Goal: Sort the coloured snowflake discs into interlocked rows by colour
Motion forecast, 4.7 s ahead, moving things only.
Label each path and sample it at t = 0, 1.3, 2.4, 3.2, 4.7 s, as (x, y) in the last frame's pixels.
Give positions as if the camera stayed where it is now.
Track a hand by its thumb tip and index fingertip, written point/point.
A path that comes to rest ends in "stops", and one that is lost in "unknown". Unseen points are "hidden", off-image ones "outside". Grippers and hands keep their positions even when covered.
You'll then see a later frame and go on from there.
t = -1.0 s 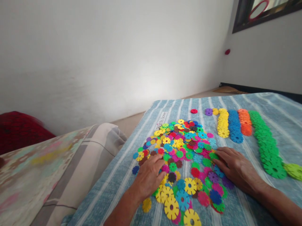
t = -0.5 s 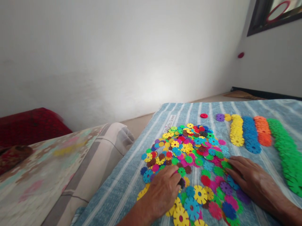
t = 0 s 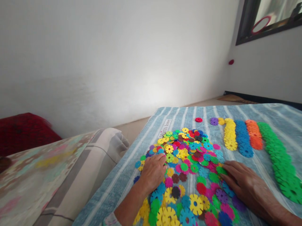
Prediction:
pile of mixed-colour snowflake discs: (186, 179) (186, 168) (183, 164) (181, 161) (181, 162)
left hand: (166, 166)/(168, 162) (188, 157)/(190, 150) (205, 171)/(199, 155) (208, 165)/(205, 152) (193, 149)/(194, 143)
right hand: (222, 176)/(219, 170) (220, 174)/(217, 167) (220, 172)/(218, 170) (220, 170)/(218, 168) (219, 170)/(217, 168)

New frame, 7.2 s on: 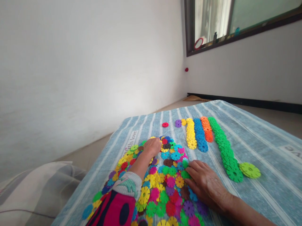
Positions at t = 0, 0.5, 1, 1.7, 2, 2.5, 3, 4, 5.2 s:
small yellow snowflake disc: (153, 138) hidden hidden (154, 140) (159, 145) (161, 141) (163, 137) (184, 120) (185, 125)
left hand: (159, 142)/(159, 146) (162, 143)/(160, 144) (162, 145)/(162, 144) (155, 146)/(151, 147) (158, 148)/(156, 148) (158, 148)/(158, 147) (162, 140)/(161, 140) (184, 125)/(182, 123) unknown
right hand: (186, 179)/(188, 181) (186, 178)/(188, 180) (186, 178)/(188, 180) (185, 177)/(188, 180) (185, 177)/(188, 180) (186, 178)/(189, 180) (184, 176)/(187, 178) (182, 175)/(186, 175) (182, 175)/(186, 175)

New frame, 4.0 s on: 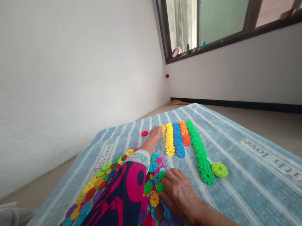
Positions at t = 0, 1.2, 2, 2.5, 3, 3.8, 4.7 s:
right hand: (161, 193)/(164, 193) (160, 193)/(165, 192) (162, 194)/(166, 195) (163, 195)/(168, 198) (163, 195)/(168, 197) stops

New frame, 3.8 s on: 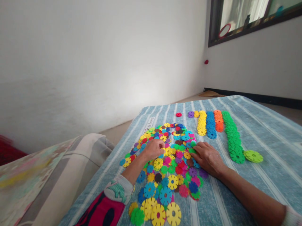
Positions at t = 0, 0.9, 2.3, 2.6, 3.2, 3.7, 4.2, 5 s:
pile of mixed-colour snowflake discs: (165, 163) (165, 163) (165, 163) (163, 165) (163, 165) (162, 163) (164, 153) (157, 154)
yellow snowflake disc: (166, 151) hidden hidden (163, 141) (162, 141) (155, 143) (152, 143) (161, 140)
right hand: (192, 152)/(195, 155) (191, 152)/(195, 155) (190, 159)/(192, 156) (168, 223)/(166, 198) (150, 221)/(147, 207) outside/(132, 209) (144, 175)/(147, 173) (164, 164)/(167, 163)

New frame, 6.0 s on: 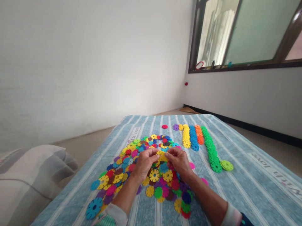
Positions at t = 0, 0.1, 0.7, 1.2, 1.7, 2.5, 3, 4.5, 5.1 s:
yellow snowflake disc: (160, 155) (163, 155) (167, 156) (166, 157) (187, 142) (187, 145) (188, 149) stops
yellow snowflake disc: (163, 158) (165, 157) (168, 157) (167, 158) (187, 143) (187, 147) (188, 150) stops
left hand: (161, 156)/(162, 152) (163, 156)/(164, 152) (165, 156)/(168, 152) (165, 157)/(166, 150) (164, 158)/(167, 153) (163, 157)/(166, 159) (162, 158)/(166, 161) (164, 162)/(165, 165) (158, 159)/(161, 163)
right hand: (165, 153)/(168, 156) (166, 152)/(168, 154) (167, 156)/(163, 154) (168, 158)/(164, 159) (188, 144)/(184, 141) (191, 145)/(186, 141) (183, 159)/(182, 159) (173, 193)/(175, 165) (161, 189)/(160, 166)

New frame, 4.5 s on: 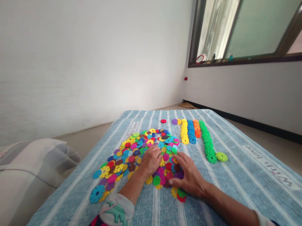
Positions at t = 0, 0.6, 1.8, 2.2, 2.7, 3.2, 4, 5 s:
left hand: (161, 154)/(162, 157) (155, 151)/(158, 155) (156, 164)/(155, 159) (154, 153)/(150, 156) (153, 150)/(150, 154) (154, 151)/(151, 155) (159, 149)/(159, 152) (153, 148)/(153, 146)
right hand: (169, 181)/(171, 156) (158, 178)/(157, 158) (176, 156)/(176, 160) (169, 161)/(167, 165) (157, 162)/(157, 161) (159, 163)/(157, 162) (161, 149)/(159, 150) (156, 163)/(158, 163)

